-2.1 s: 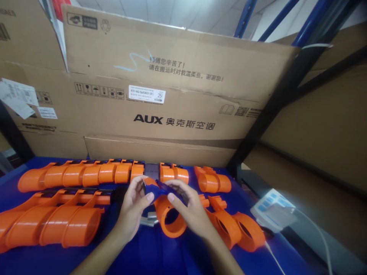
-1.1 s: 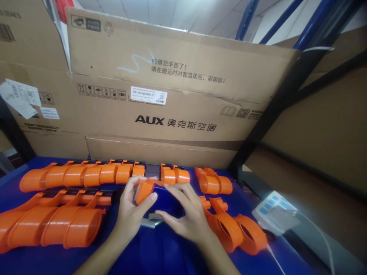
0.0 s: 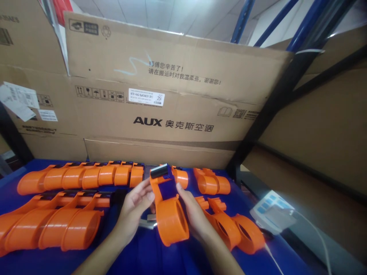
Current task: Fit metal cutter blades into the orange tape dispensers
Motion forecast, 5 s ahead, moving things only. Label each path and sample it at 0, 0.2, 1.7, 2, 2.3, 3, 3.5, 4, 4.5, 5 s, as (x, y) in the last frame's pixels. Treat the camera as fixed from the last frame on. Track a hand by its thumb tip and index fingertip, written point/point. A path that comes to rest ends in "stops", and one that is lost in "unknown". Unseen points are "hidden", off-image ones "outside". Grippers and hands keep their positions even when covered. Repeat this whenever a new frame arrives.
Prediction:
orange tape dispenser: (170, 214) (163, 214) (195, 179) stops
orange tape dispenser: (225, 228) (225, 228) (225, 228) (225, 228) (221, 232) (179, 222) (138, 217) (141, 216) (145, 223) (146, 224)
metal cutter blade: (151, 217) (151, 217) (151, 217) (151, 217) (151, 217) (151, 217) (151, 217) (161, 197) (169, 180) (170, 182)
translucent blue side plate: (167, 189) (159, 190) hidden hidden hidden hidden hidden hidden hidden hidden
left hand: (154, 191)/(155, 179) (149, 186)/(149, 179) (140, 182)/(141, 182) (139, 182)/(139, 179) (140, 182)/(140, 181) (158, 193)/(157, 178) (144, 181)/(144, 182) (145, 182)/(145, 184) (148, 183)/(150, 192) (149, 183)/(153, 193)
right hand: (178, 183)/(164, 190) (181, 185)/(165, 183) (192, 178)/(199, 170) (196, 182)/(201, 173) (208, 201)/(213, 197) (176, 202)/(179, 196) (161, 196)/(161, 198) (162, 207)/(160, 209) (172, 180)/(171, 182) (172, 179)/(172, 182)

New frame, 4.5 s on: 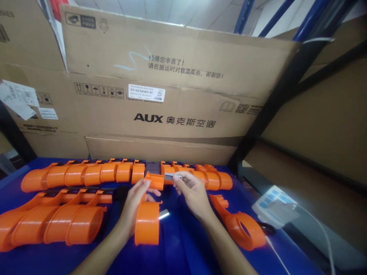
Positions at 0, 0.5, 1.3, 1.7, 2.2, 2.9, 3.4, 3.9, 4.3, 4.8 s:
orange tape dispenser: (147, 218) (148, 219) (152, 222) (153, 223) (152, 215) (154, 220) (149, 216) stops
metal cutter blade: (171, 176) (171, 178) (171, 178) (170, 178) (164, 174) (159, 177) (154, 173) stops
right hand: (174, 176)/(173, 178) (174, 175)/(173, 178) (173, 177)/(172, 180) (169, 179)/(168, 179) (176, 176)/(172, 174) (171, 182)/(167, 187) (184, 205)/(181, 203) (182, 208)/(178, 201) (174, 203)/(171, 201) (189, 217)/(192, 212)

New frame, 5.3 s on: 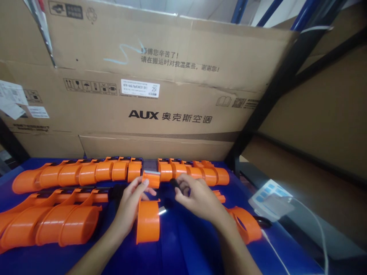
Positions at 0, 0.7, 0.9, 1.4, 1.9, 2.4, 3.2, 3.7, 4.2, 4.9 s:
orange tape dispenser: (148, 216) (154, 224) (152, 221) (151, 224) (152, 223) (152, 221) (151, 236) (151, 236) (147, 229) (148, 234)
black blade cover: (177, 185) (156, 181) (154, 179) (153, 181) (153, 180) (150, 179) (156, 185) (155, 187) hidden hidden
small blue plastic cap: hidden hidden hidden hidden (166, 180) (162, 184) (166, 186) (160, 189) (151, 185) (153, 188)
left hand: (148, 179)/(150, 184) (156, 189)/(157, 184) (154, 186)/(154, 184) (156, 187)/(155, 183) (155, 185)/(154, 181) (154, 183)/(153, 181) (160, 191)/(158, 176) (162, 192)/(165, 182) (151, 180)/(158, 182) (153, 184)/(159, 182)
right hand: (178, 190)/(178, 190) (169, 185)/(163, 173) (174, 193)/(169, 185) (174, 204)/(169, 198) (169, 179)/(167, 177) (162, 187)/(163, 187) (169, 181)/(164, 176) (160, 187)/(167, 187) (174, 211)/(177, 210) (174, 181)/(175, 178)

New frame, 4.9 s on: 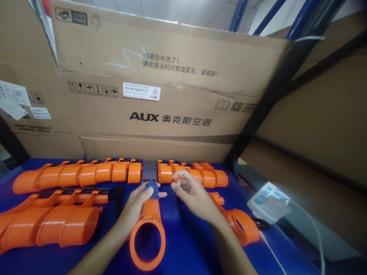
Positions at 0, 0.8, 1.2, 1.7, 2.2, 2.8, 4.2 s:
orange tape dispenser: (147, 235) (157, 214) (164, 208) (164, 214) (141, 188) (138, 189) (158, 202)
small blue plastic cap: (153, 189) (143, 182) (145, 186) (144, 191) hidden hidden hidden
translucent blue side plate: hidden (163, 184) (164, 185) (164, 189) (161, 195) (160, 197) (172, 175)
left hand: (153, 186)/(159, 184) (146, 181)/(145, 172) (149, 186)/(146, 173) (147, 189)/(145, 174) (150, 187)/(145, 171) (150, 188)/(144, 176) (160, 211)/(157, 181)
right hand: (173, 182)/(174, 180) (164, 188)/(165, 176) (163, 190)/(163, 176) (162, 198)/(162, 181) (157, 205)/(158, 179) (156, 206)/(158, 179) (193, 173)/(176, 185)

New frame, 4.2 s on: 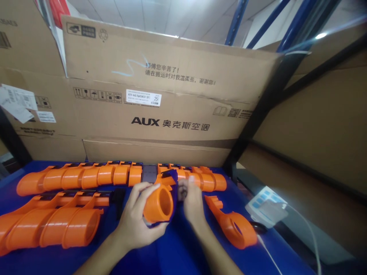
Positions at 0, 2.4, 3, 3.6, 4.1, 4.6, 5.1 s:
orange tape dispenser: (159, 202) (220, 225) stops
orange tape dispenser: (236, 228) (135, 213) (134, 214) (124, 208) (153, 229) (157, 235) (152, 230)
metal cutter blade: (156, 214) (156, 214) (156, 214) (154, 213) (165, 182) (163, 183) (169, 183)
left hand: (160, 213)/(158, 184) (134, 181)/(139, 184) (136, 181)/(142, 189) (129, 174)/(138, 187) (152, 191)/(153, 188) (155, 194)/(158, 191) (152, 190)/(156, 186)
right hand: (192, 175)/(176, 188) (162, 185)/(157, 187) (166, 218)/(157, 211) (162, 213)/(160, 214) (171, 183)/(171, 185) (171, 180)/(172, 185) (173, 179)/(174, 187)

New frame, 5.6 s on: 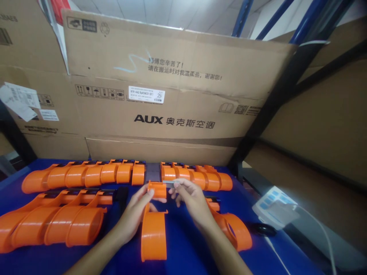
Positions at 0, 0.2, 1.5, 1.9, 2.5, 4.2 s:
orange tape dispenser: (154, 231) (154, 228) hidden hidden (133, 219) (142, 230)
metal cutter blade: (169, 184) (167, 182) hidden hidden (140, 168) (151, 177)
right hand: (174, 181)/(172, 186) (175, 180)/(172, 180) (151, 208)/(144, 201) (126, 240)/(125, 221) unknown

